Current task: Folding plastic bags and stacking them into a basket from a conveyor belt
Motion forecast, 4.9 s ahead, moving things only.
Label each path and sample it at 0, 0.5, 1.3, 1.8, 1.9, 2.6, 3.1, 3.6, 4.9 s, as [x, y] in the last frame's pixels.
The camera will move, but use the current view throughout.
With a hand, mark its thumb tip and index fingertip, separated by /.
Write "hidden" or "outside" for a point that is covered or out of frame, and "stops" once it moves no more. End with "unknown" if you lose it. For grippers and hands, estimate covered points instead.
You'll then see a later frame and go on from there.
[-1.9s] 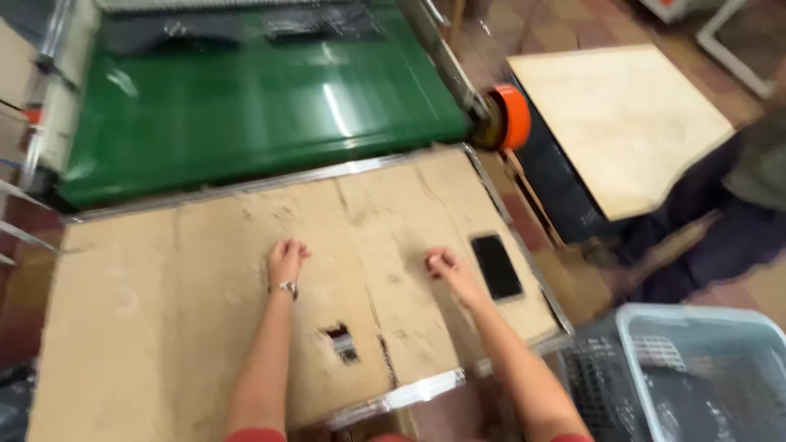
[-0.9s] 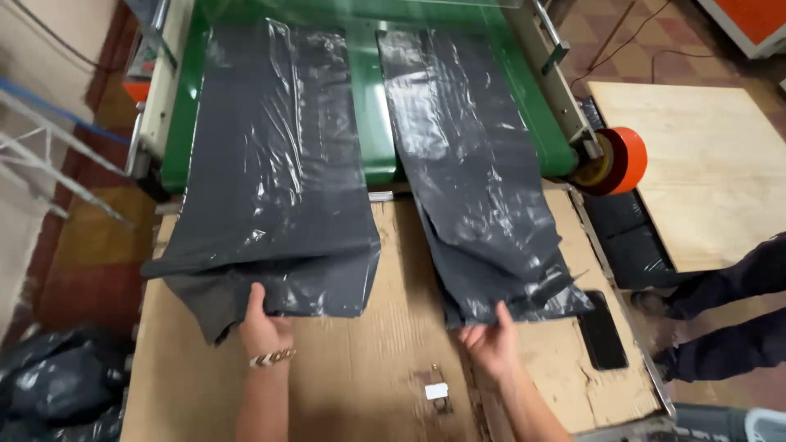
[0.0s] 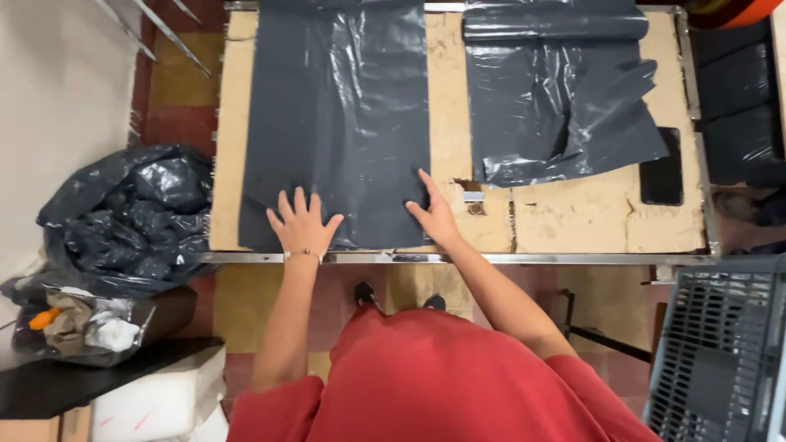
dark gray plastic bag bundle: [338, 117] [292, 121] [256, 71] [347, 95] [345, 94] [347, 77] [352, 133] [357, 142] [337, 178]
left hand: [337, 218]/[314, 198] [316, 248]/[291, 218] [221, 93]/[214, 95] [283, 79]/[273, 77] [279, 72]/[269, 76] [366, 127]/[359, 103] [274, 112]/[264, 114] [366, 135]/[359, 109] [288, 158]/[277, 153]
right hand: [408, 204]/[420, 167] [388, 177]/[389, 165] [469, 130]/[469, 122] [403, 46]/[433, 38] [400, 39]/[434, 28] [396, 20]/[408, 12] [429, 137]/[425, 133] [335, 124]/[342, 98] [410, 207]/[412, 202]

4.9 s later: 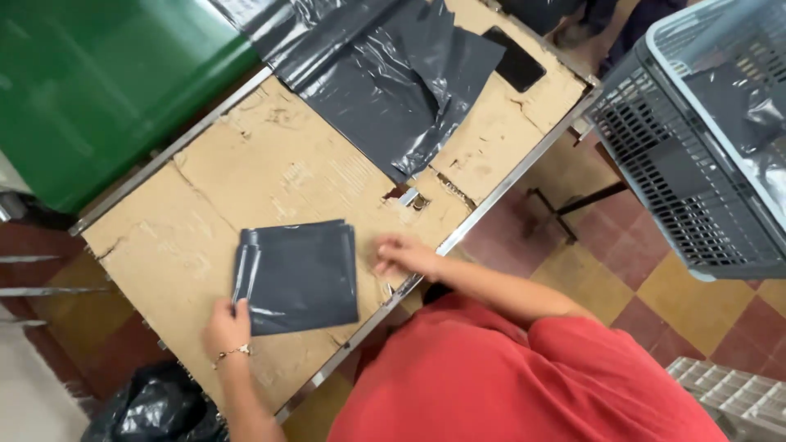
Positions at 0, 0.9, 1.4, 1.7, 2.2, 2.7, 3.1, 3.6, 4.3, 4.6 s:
dark gray plastic bag bundle: [368, 68] [356, 31] [371, 38] [375, 40] [399, 73] [457, 103] [391, 80] [394, 116] [395, 107] [417, 133]
left hand: [245, 301]/[232, 305] [463, 99]/[459, 85] [458, 165]/[437, 127] [444, 158]/[401, 134] [418, 208]/[423, 209] [509, 231]/[479, 233] [249, 88]/[300, 72] [311, 116]/[300, 129] [318, 110]/[350, 114] [309, 136]/[329, 142]
right hand: [375, 249]/[372, 242] [438, 13]/[442, 6] [451, 40]/[451, 19] outside [529, 68]/[523, 65] [639, 68]/[633, 67] outside [403, 9]/[412, 7] [413, 8]/[409, 2] [486, 85]/[483, 85]

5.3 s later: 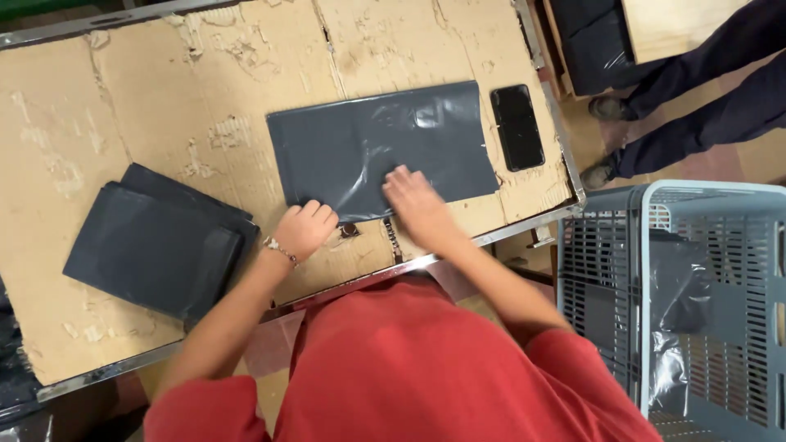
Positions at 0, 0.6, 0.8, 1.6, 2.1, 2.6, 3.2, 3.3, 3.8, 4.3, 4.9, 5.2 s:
dark gray plastic bag bundle: [160, 243] [160, 243] [160, 243] [160, 243] [175, 251] [134, 267] [164, 251] [158, 251] [169, 251] [281, 291] [699, 285] [623, 278]
dark gray plastic bag bundle: [383, 147] [430, 171] [435, 168] [417, 197] [371, 241] [294, 269] [170, 238] [164, 241] [177, 243] [282, 277] [714, 289] [632, 279]
left hand: [333, 225]/[330, 219] [374, 127]/[372, 147] [386, 150]/[371, 156] [346, 202]/[336, 186] [136, 223]/[120, 215] [133, 242]/[121, 231] [99, 234]/[90, 229] [100, 235]/[72, 227] [138, 230]/[98, 218] [252, 270]/[264, 245] [438, 257]/[435, 236] [422, 250]/[411, 236]
right hand: [395, 205]/[384, 186] [458, 220]/[448, 214] [467, 206]/[452, 205] [463, 189]/[460, 169] [408, 231]/[409, 232] [316, 267]/[327, 249] [216, 239]/[227, 238] [225, 252]/[239, 230] [188, 350]/[161, 310] [310, 280]/[313, 240] [707, 321]/[711, 319] [634, 312]/[635, 313]

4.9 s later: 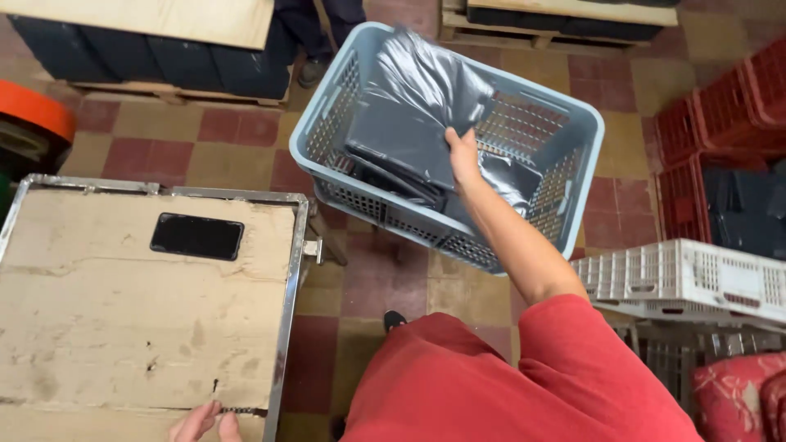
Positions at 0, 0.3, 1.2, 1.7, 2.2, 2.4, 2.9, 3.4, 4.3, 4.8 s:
dark gray plastic bag bundle: [415, 120] [413, 158] hidden hidden hidden hidden hidden hidden hidden hidden
dark gray plastic bag bundle: [418, 113] [415, 153] hidden hidden hidden hidden hidden hidden hidden hidden
dark gray plastic bag bundle: hidden hidden hidden hidden outside [122, 263] stops
left hand: [228, 409]/[211, 398] [229, 408]/[219, 407] outside outside outside outside outside outside outside outside
right hand: [445, 130]/[447, 124] [443, 166]/[449, 161] [34, 369]/[39, 362] outside [74, 431]/outside outside outside outside outside outside

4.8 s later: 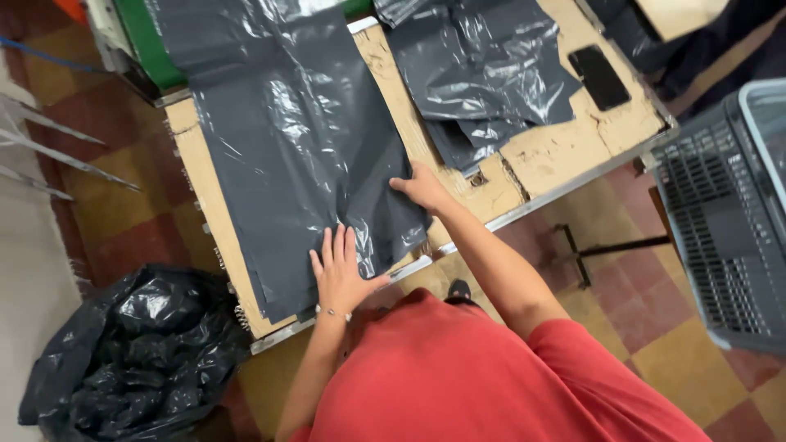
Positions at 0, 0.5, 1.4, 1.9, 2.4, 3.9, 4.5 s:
dark gray plastic bag bundle: [307, 141] [318, 171] [313, 134] [314, 120] [305, 101] [325, 151] [342, 171]
left hand: [385, 276]/[347, 231] [283, 367]/[296, 328] [221, 176]/[227, 178] [316, 138]/[288, 116] [340, 141]/[323, 109] [345, 140]/[334, 115] [329, 253]/[316, 257]
right hand: [388, 181]/[395, 168] [457, 213]/[450, 199] [361, 61]/[365, 63] [346, 65]/[362, 55] [331, 40]/[334, 27] [318, 146]/[313, 109] [350, 253]/[332, 226]

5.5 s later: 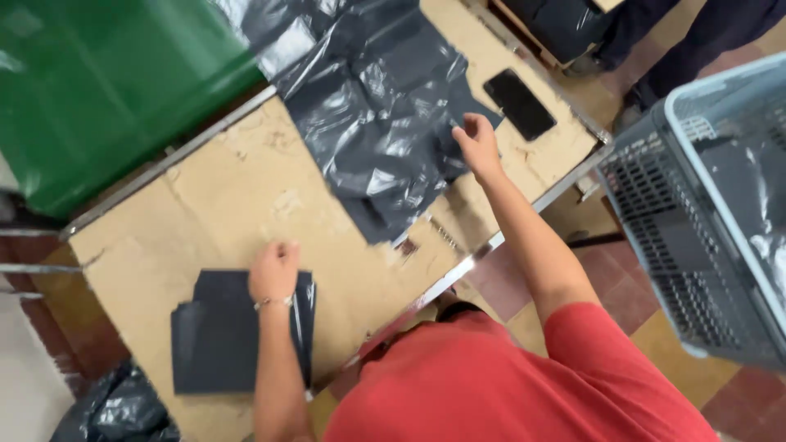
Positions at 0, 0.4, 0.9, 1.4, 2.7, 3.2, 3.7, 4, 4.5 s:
dark gray plastic bag bundle: [368, 98] [380, 71] [392, 87] [414, 168] [398, 175] [399, 164] [403, 163] [405, 168] [451, 202]
left hand: [293, 246]/[283, 252] [352, 179]/[343, 194] [352, 201]/[340, 210] [357, 257]/[338, 253] [378, 268]/[364, 261] [406, 272]/[391, 262] [448, 302]/[429, 276] [451, 283]/[413, 257] [425, 390]/[435, 368]
right hand: [452, 130]/[462, 118] [443, 63]/[462, 57] [461, 102]/[457, 97] [507, 170]/[520, 166] [417, 259]/[422, 258] [475, 177]/[509, 154] [471, 167]/[488, 156] [470, 137]/[476, 113] [613, 181]/[583, 164]

